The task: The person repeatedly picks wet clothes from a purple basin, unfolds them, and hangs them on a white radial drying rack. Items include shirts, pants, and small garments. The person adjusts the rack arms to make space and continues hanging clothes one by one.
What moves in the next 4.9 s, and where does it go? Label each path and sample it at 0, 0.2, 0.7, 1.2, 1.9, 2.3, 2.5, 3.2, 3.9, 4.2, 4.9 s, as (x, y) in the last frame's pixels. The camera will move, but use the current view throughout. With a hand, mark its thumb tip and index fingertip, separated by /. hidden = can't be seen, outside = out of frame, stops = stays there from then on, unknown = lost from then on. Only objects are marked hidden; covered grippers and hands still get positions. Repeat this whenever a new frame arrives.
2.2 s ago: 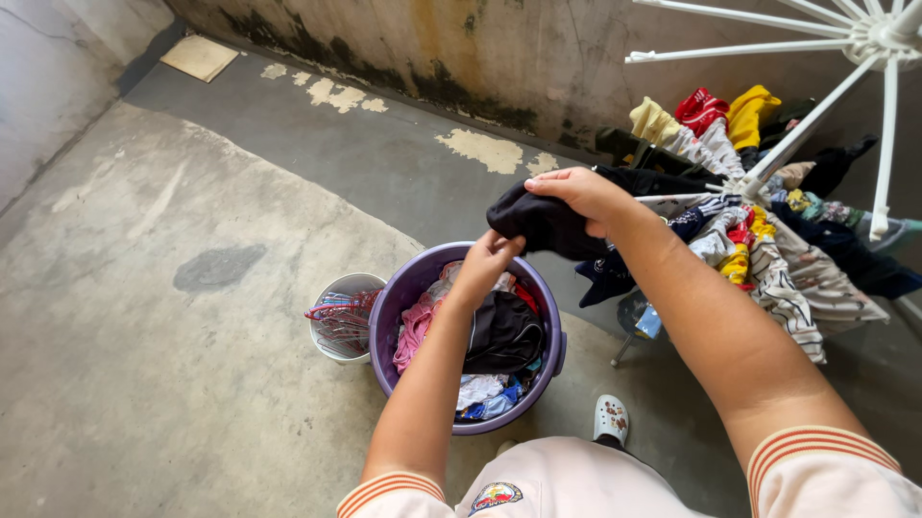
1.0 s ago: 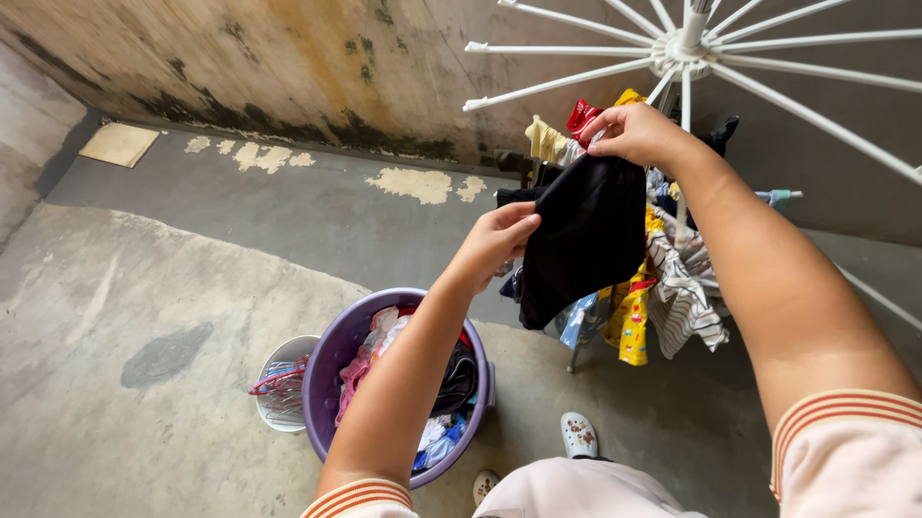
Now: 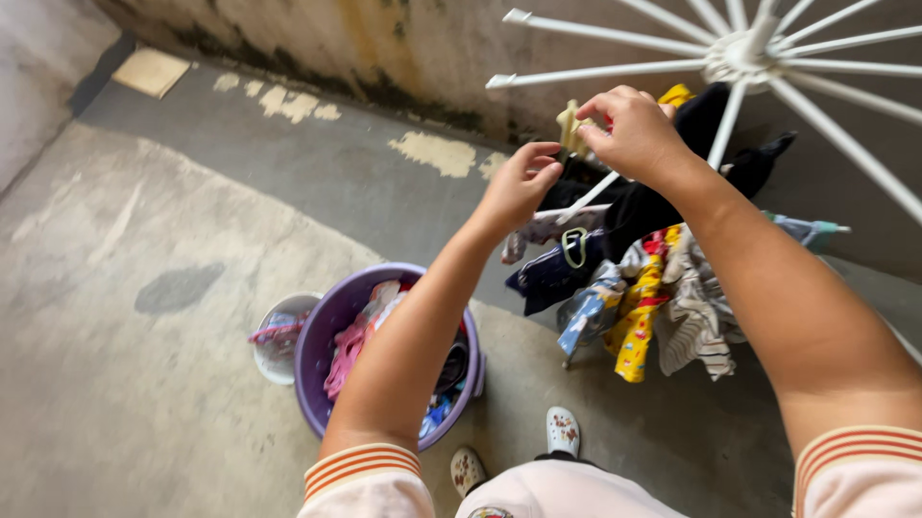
dark underwear with light piping: (454, 363) (454, 363) (454, 363) (454, 363) (437, 349) (439, 339) (437, 305) (472, 265) (449, 248) (443, 245) (418, 314)
left hand: (557, 169)/(556, 150) (448, 213)/(451, 200) (320, 343)/(326, 337) (325, 400)/(334, 396) (397, 334)/(390, 333) (399, 303)/(407, 312) (379, 272)/(393, 287) (410, 279)/(425, 238) (379, 300)/(388, 303) (403, 280)/(429, 286) (368, 300)/(380, 294)
right hand: (582, 135)/(584, 124) (485, 202)/(484, 189) (370, 347)/(365, 336) (403, 396)/(392, 384) (383, 383)/(373, 355) (399, 371)/(388, 338) (414, 365)/(416, 344) (422, 303)/(437, 289) (437, 209)/(414, 226) (419, 248)/(396, 263) (475, 253)/(469, 256)

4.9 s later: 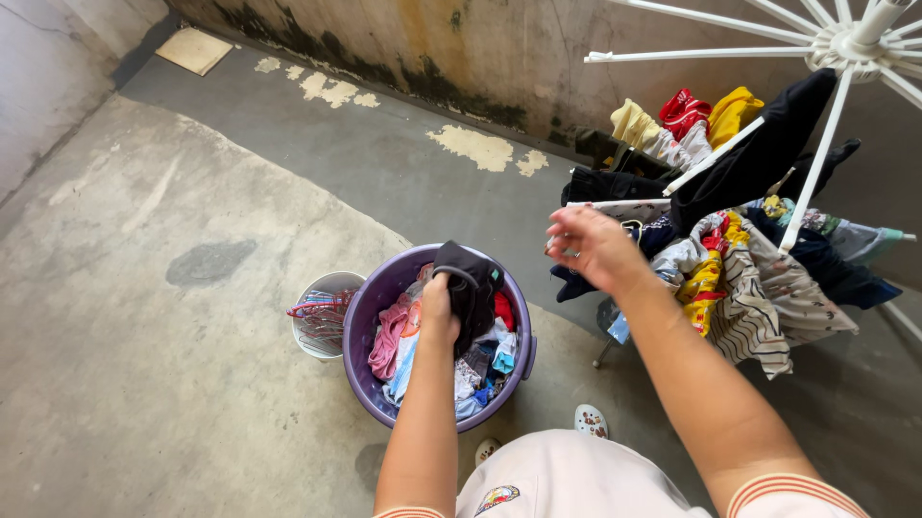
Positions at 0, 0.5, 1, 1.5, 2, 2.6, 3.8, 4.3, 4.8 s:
dark underwear with light piping: (470, 292) (510, 287) (481, 250) (508, 209) (568, 225) (574, 236) (641, 245) (683, 171) (715, 203)
left hand: (448, 263)/(458, 259) (468, 241)/(480, 239) (465, 214)/(470, 187) (481, 184)/(442, 161) (503, 259)/(491, 257) (547, 226)/(563, 185) (651, 186)/(634, 165) (700, 161)/(695, 135) (569, 186)/(575, 178)
right hand: (569, 219)/(562, 222) (525, 262)/(522, 250) (554, 250)/(551, 241) (532, 250)/(520, 236) (589, 159)/(579, 161) (576, 218)/(564, 213) (684, 145)/(688, 146) (740, 97)/(742, 97) (623, 136)/(624, 136)

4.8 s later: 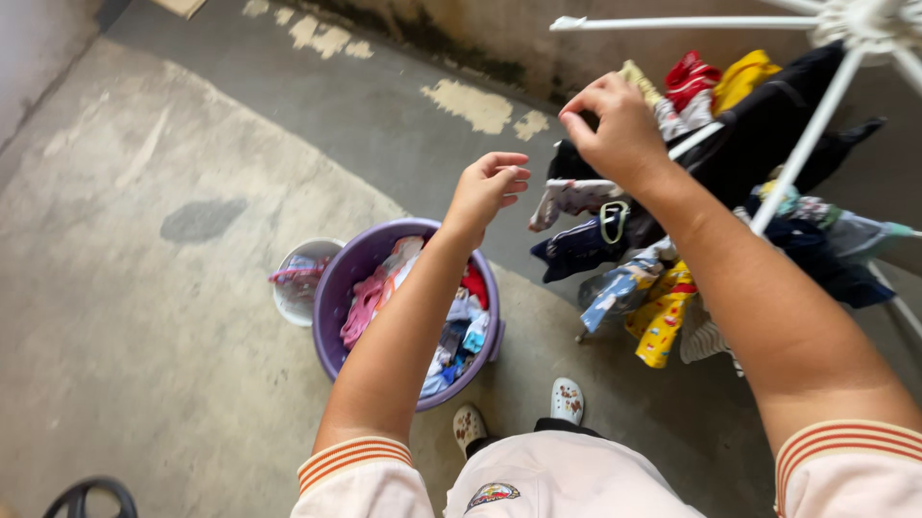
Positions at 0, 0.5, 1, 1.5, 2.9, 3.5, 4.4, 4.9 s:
pink underwear: (364, 307) (364, 307) (364, 307) (364, 307) (350, 299) (340, 263) (432, 232) (462, 294)
white floral underwear: (435, 378) (435, 378) (435, 378) (384, 350) (416, 348) stops
left hand: (514, 170)/(524, 161) (348, 274)/(356, 269) (333, 338)/(343, 334) (343, 357)/(352, 353) (360, 322)/(355, 327) (325, 245)/(331, 219) (448, 280)/(411, 226) (453, 235)/(453, 235)
right hand: (567, 120)/(569, 119) (421, 261)/(423, 258) (425, 352)/(441, 332) (398, 351)/(409, 334) (413, 360)/(395, 335) (419, 262)/(412, 262) (437, 173)/(415, 171) (479, 242)/(491, 196)

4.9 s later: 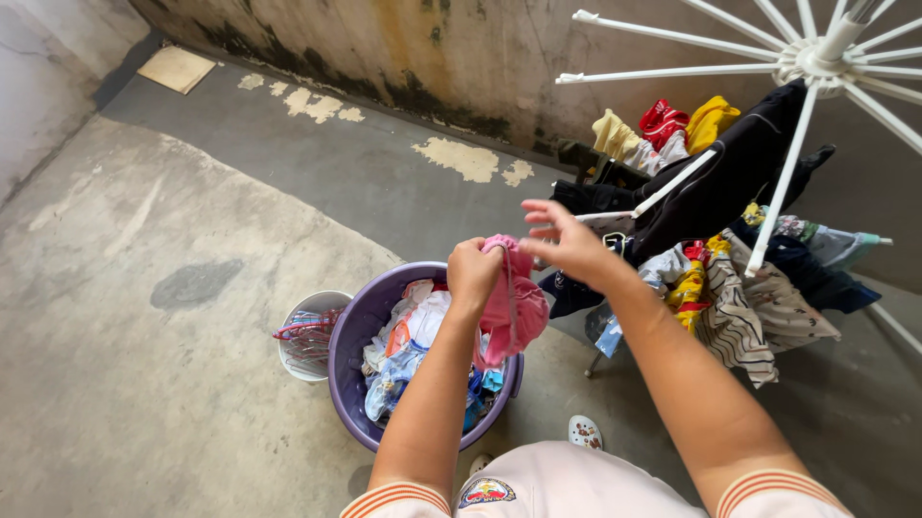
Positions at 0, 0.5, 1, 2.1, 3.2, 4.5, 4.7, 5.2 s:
pink underwear: (511, 298) (514, 265) (511, 259) (507, 267) (519, 258) (540, 258) (493, 265) (581, 251)
left hand: (497, 245)/(494, 248) (491, 215)/(508, 216) (483, 292)/(482, 290) (494, 260)/(498, 264) (444, 263)/(443, 263) (507, 229)/(515, 227) (513, 225)/(513, 199) (546, 246)/(520, 211)
right hand: (525, 248)/(529, 208) (525, 268)/(517, 265) (536, 210)/(517, 220) (543, 215)/(531, 219) (589, 245)/(594, 230) (560, 197)/(573, 168) (547, 202)/(529, 231) (583, 207)/(585, 213)

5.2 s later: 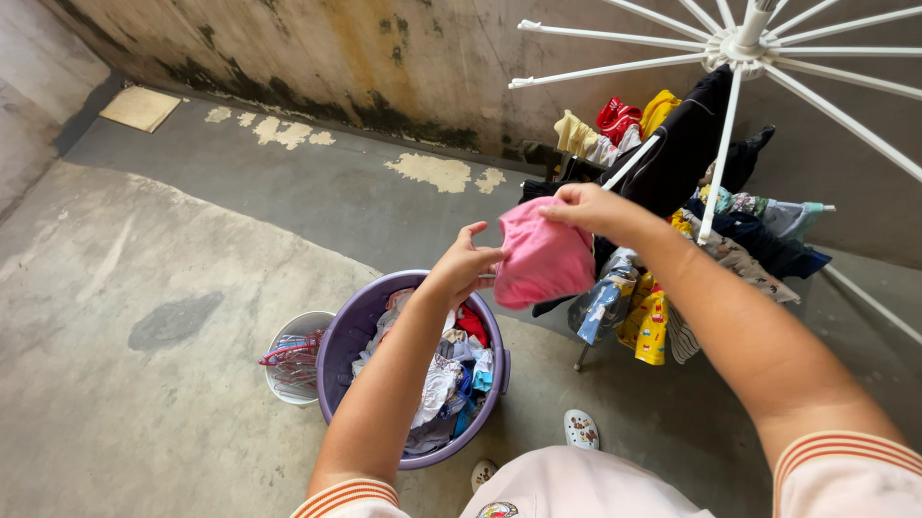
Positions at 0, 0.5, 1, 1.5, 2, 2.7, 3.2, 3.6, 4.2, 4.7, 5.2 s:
pink underwear: (545, 253) (604, 211) (642, 181) (628, 182) stops
white floral underwear: (438, 388) (438, 388) (438, 388) (438, 388) (438, 388) (409, 390) (416, 350) (427, 355) (381, 332) (374, 286) (397, 262)
left hand: (509, 250)/(483, 220) (590, 199)/(593, 175) (602, 179)/(602, 158) (410, 256)/(414, 247) (349, 385)/(352, 378) (391, 397)/(371, 390) (393, 374)/(385, 370) (383, 353)/(387, 346) (352, 351)/(375, 344) (350, 332)/(341, 341) (374, 291)/(365, 286)
right hand: (540, 211)/(544, 216) (611, 152)/(613, 151) (644, 124)/(649, 109) (460, 234)/(461, 223) (429, 358)/(435, 353) (392, 374)/(395, 363) (434, 336)/(426, 317) (466, 332)/(463, 330) (409, 285)/(390, 289) (420, 302)/(406, 291) (429, 272)/(431, 263)

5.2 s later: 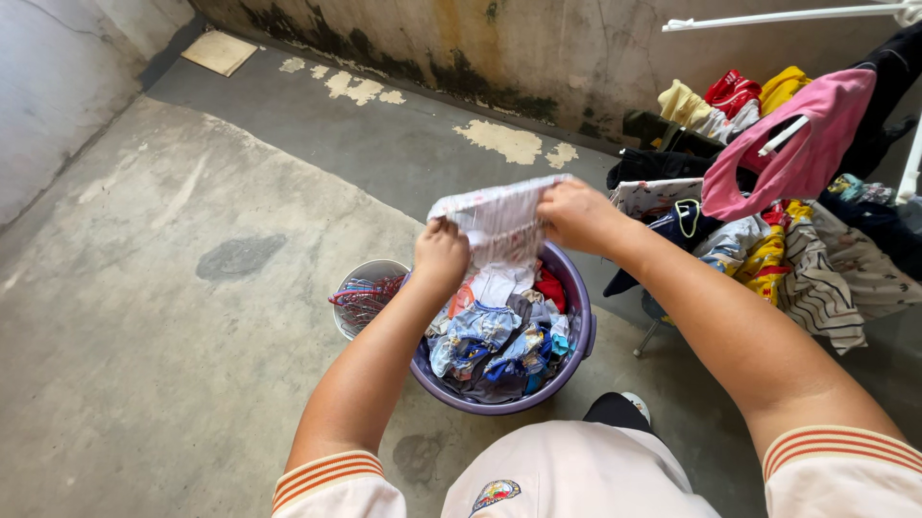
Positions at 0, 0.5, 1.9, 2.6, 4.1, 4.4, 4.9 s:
white floral underwear: (500, 220) (545, 286) (624, 88) (776, 90) hidden hidden hidden
light blue patterned underwear: (475, 334) (475, 334) (475, 334) hidden (466, 337) (448, 317) (453, 280)
left hand: (468, 249)/(458, 243) (540, 262)/(539, 268) (596, 64)/(598, 77) (681, 79)/(691, 89) (440, 348)/(450, 349) (427, 324)/(441, 328) (428, 286)/(439, 279)
right hand: (543, 233)/(545, 223) (556, 216)/(546, 208) (638, 44)/(636, 32) (823, 41)/(832, 19) (476, 342)/(477, 333) (461, 334)/(455, 325) (485, 294)/(485, 301)

